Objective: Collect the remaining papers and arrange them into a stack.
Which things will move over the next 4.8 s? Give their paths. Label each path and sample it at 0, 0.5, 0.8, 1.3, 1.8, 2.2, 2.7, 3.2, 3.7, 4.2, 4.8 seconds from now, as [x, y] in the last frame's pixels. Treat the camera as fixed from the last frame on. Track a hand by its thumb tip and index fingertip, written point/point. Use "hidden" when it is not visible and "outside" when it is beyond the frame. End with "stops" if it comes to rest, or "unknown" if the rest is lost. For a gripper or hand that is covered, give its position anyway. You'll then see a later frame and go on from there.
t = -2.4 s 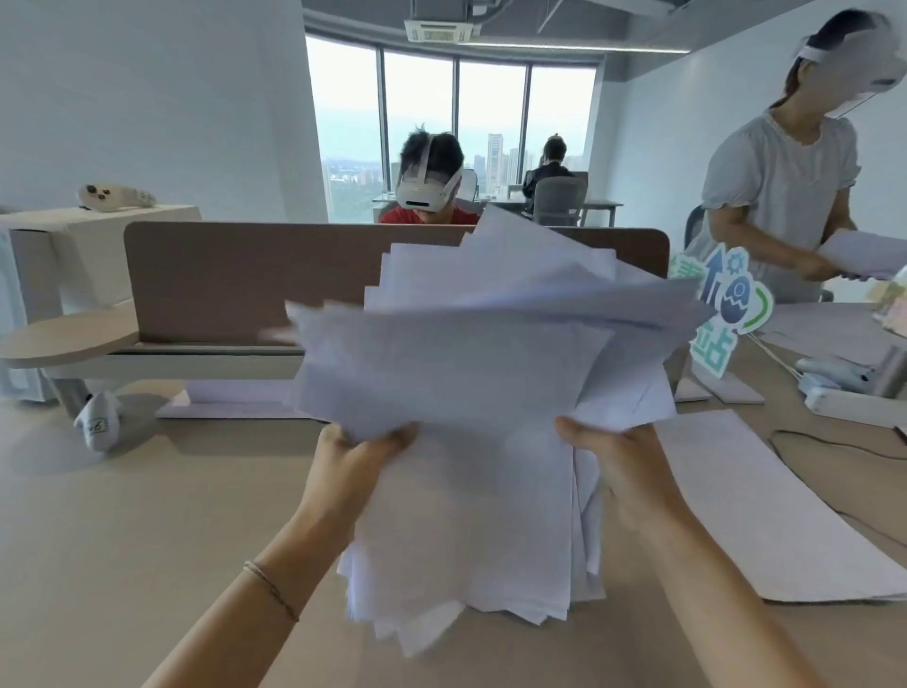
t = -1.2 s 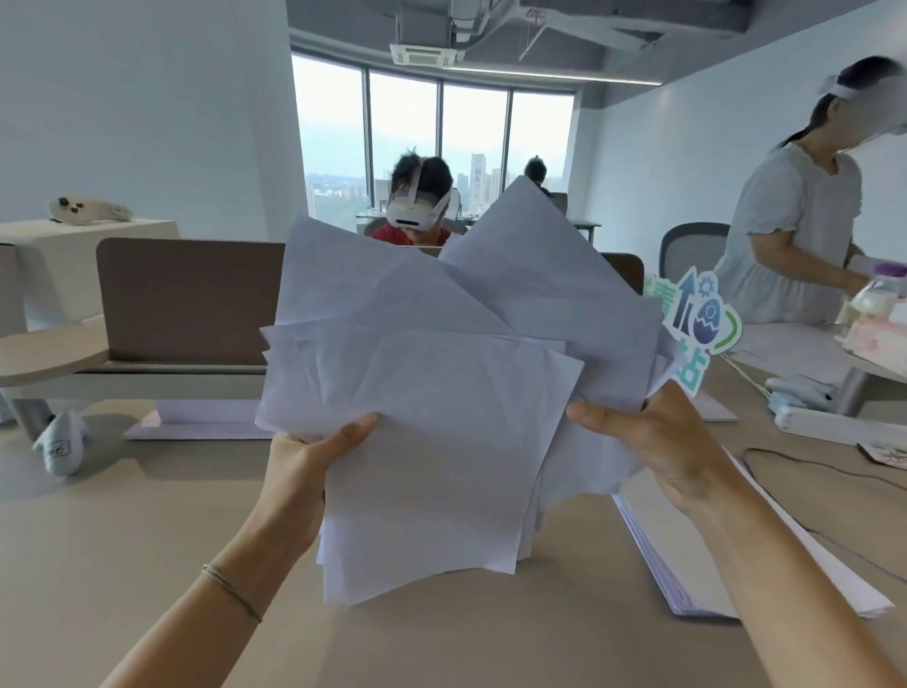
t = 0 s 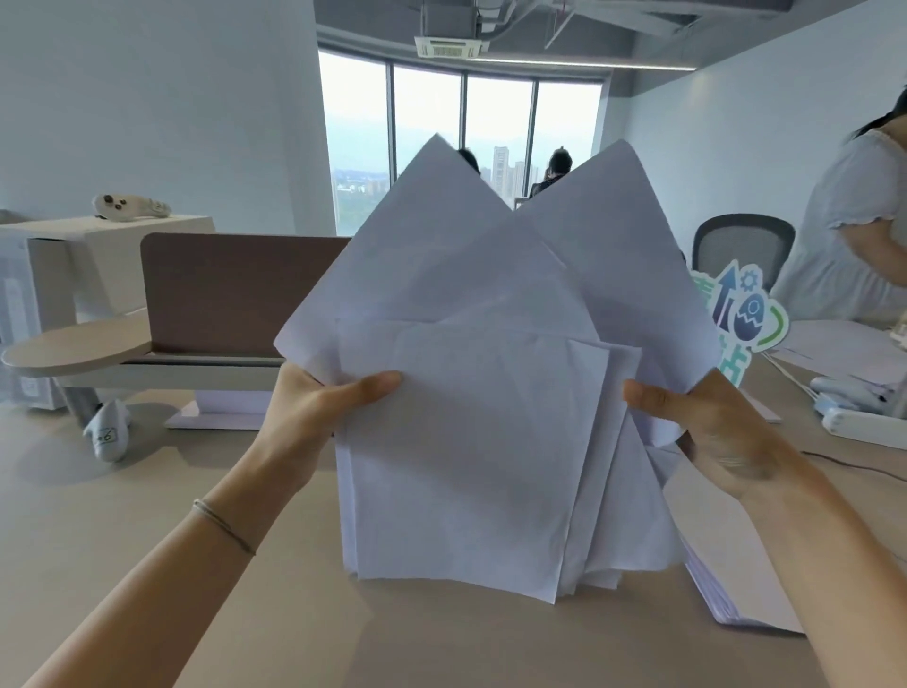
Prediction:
bunch of loose white papers: [482, 411] [486, 425] [481, 433] [481, 449] [474, 465] [467, 455] [450, 519] [421, 578] [423, 591] [427, 611] [463, 482]
single white paper sheet: hidden hidden hidden hidden hidden hidden [581, 468] [558, 568] [545, 408] [408, 558] hidden
left hand: [397, 387]/[389, 348] [402, 433]/[403, 393] [397, 417]/[397, 389] [410, 379]/[402, 363] [410, 375]/[409, 353] [391, 358]/[382, 348] [354, 395]/[344, 401] [334, 521]/[325, 508] [327, 538]/[327, 512] [325, 479]/[368, 490] [384, 457]/[390, 439]
right hand: [625, 399]/[610, 327] [650, 377]/[629, 354] [676, 407]/[659, 384] [650, 412]/[568, 339] [560, 476]/[573, 437] [547, 450]/[556, 422] [572, 517]/[561, 478] [542, 528]/[542, 538] [633, 416]/[625, 430] [520, 571]/[492, 597] [543, 468]/[549, 478]

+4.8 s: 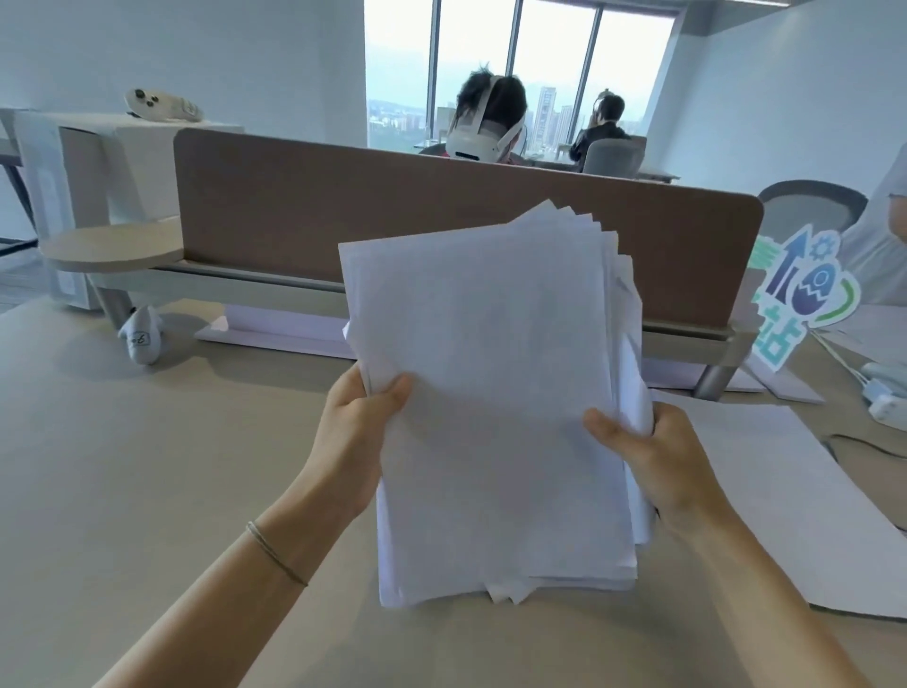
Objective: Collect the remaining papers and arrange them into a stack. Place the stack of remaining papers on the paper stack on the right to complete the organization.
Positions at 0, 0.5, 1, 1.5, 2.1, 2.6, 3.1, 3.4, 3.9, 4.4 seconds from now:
bunch of loose white papers: [496, 418] [534, 374] [514, 381] [500, 406] [511, 411] [516, 470] [488, 433] [492, 428] [547, 418] [716, 493]
left hand: [418, 385]/[425, 368] [490, 268]/[478, 236] [400, 314]/[424, 348] [378, 278]/[395, 212] [401, 391]/[425, 367] [436, 396]/[440, 391] [374, 428]/[382, 391] [375, 428]/[390, 395] [440, 370]/[452, 349] [646, 428]/[664, 426]
right hand: [584, 414]/[585, 426] [640, 345]/[631, 328] [545, 456]/[557, 414] [603, 348]/[616, 301] [576, 427]/[563, 405] [571, 415]/[576, 422] [621, 438]/[613, 411] [613, 448]/[605, 418] [660, 365]/[655, 345] [848, 468]/[836, 431]

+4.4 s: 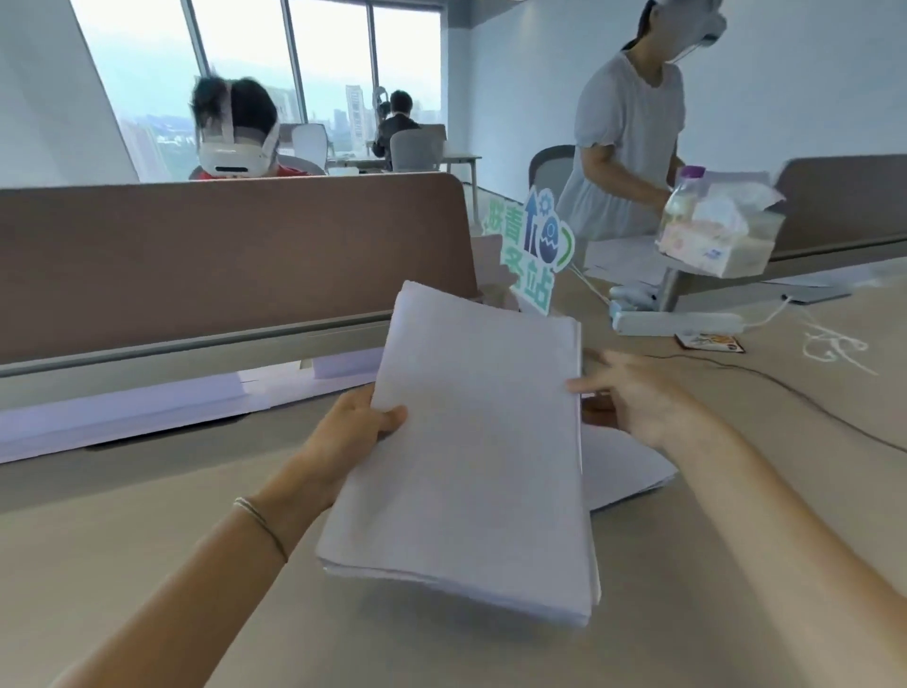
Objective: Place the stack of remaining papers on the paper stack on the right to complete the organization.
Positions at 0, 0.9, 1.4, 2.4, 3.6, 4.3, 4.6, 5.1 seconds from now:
bunch of loose white papers: [475, 454] [545, 436] [455, 479] [242, 444] [261, 463] [237, 412] [212, 446] [230, 452]
neat white paper stack: [624, 465] [624, 465] [452, 524] hidden outside hidden hidden hidden
left hand: [398, 418]/[417, 410] [476, 397]/[476, 396] [358, 426]/[363, 442] [105, 422]/[108, 378] [94, 501]/[114, 449] [49, 456]/[42, 385] [144, 402]/[158, 378] [93, 436]/[114, 388]
right hand: [563, 394]/[557, 363] [591, 410]/[588, 388] [511, 452]/[498, 425] [344, 386]/[340, 351] [413, 383]/[410, 366] [386, 298]/[371, 302] [195, 249]/[202, 248] [348, 315]/[323, 285]

